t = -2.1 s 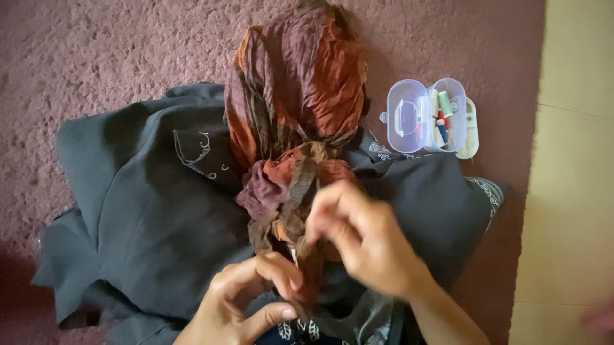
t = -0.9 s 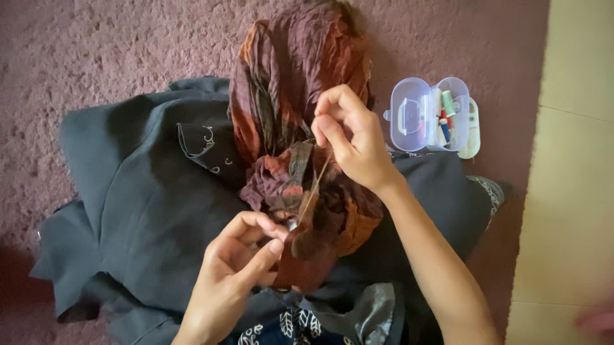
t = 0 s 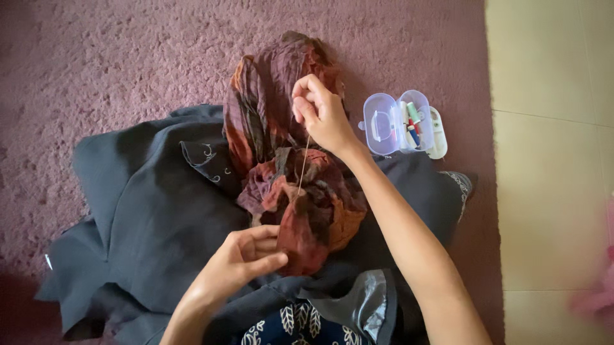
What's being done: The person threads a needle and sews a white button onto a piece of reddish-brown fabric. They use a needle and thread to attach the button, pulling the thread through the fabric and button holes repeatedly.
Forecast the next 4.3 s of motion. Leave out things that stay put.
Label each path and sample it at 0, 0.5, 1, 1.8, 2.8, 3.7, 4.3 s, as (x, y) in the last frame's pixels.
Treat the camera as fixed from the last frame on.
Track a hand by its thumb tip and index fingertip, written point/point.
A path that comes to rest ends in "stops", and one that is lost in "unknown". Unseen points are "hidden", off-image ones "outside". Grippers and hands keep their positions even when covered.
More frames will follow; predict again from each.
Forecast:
reddish-brown patterned fabric: (292, 155) (290, 155) (289, 156) (290, 155) (282, 150) (274, 155) (274, 130)
sewing needle with thread: (307, 130) (310, 129) (310, 129) (304, 135) (285, 134) (254, 96) (274, 191)
left hand: (282, 257)/(291, 236) (289, 264)/(293, 233) (283, 260)/(290, 237) (289, 224)/(293, 224) (278, 237)/(277, 221) (236, 271)/(247, 269) (249, 265)/(263, 259)
right hand: (294, 99)/(296, 98) (299, 98)/(302, 98) (298, 95)/(300, 95) (289, 101)/(291, 101) (270, 99)/(273, 98) (248, 87)/(245, 88) (280, 202)/(284, 197)

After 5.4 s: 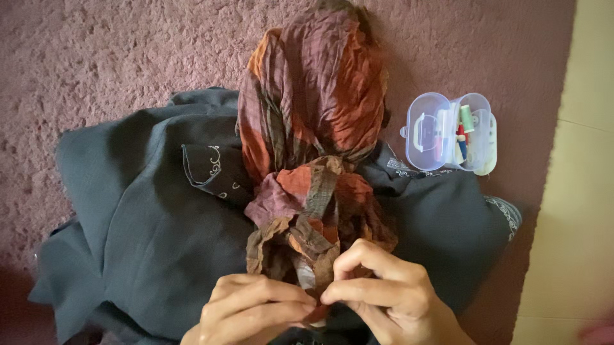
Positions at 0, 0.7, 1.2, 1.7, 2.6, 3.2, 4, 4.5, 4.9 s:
reddish-brown patterned fabric: (315, 165) (322, 163) stops
sewing needle with thread: (320, 302) (321, 310) (325, 311) (330, 305) (335, 331) (344, 339) (340, 319) (343, 321) (342, 312)
white button: hidden hidden (303, 326) (301, 320) (325, 344) (334, 343) (348, 342) (347, 344) (349, 339)
left hand: (309, 315)/(303, 301) (298, 306)/(301, 303) (306, 303)/(303, 306) (312, 303)/(303, 313) (322, 321)/(318, 322) (322, 344)/(331, 333) (329, 334)/(329, 322) (320, 338)/(328, 325) (327, 330)/(334, 318)
right hand: (338, 296)/(331, 294) (333, 317)/(328, 311) (332, 321)/(332, 316) (345, 309)/(339, 303) (343, 343)/(342, 331) (344, 342)/(349, 334) (345, 320)/(348, 311) (346, 323)/(354, 319) (349, 318)/(355, 308)

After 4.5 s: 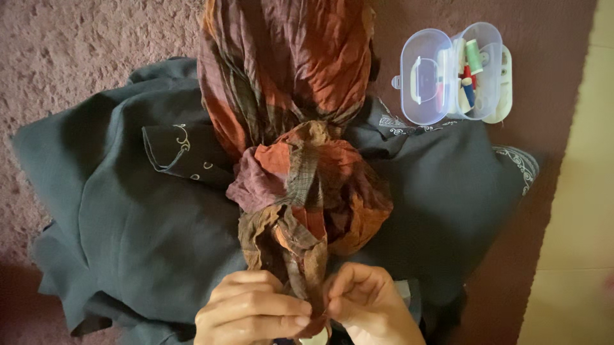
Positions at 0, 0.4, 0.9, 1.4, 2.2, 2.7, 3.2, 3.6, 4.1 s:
sewing needle with thread: (326, 300) (326, 290) (322, 272) (323, 267) (330, 267) (324, 300) (320, 308) (324, 307) (323, 312)
white button: (315, 336) (316, 332) (319, 306) (317, 299) (319, 298) (300, 324) (301, 333) stops
left hand: (284, 332)/(296, 315) (292, 323)/(301, 308) (306, 303)/(307, 284) (302, 289)/(302, 276) (310, 305)/(303, 279) (287, 323)/(288, 314) outside/(289, 322) outside/(289, 322) (287, 342)/(288, 316)
right hand: (330, 301)/(338, 297) (332, 296)/(339, 286) (327, 322)/(325, 259) (326, 315)/(325, 257) (327, 310)/(332, 255) (330, 304)/(329, 296) (329, 303)/(327, 302) (326, 305)/(326, 301) (325, 314)/(324, 305)

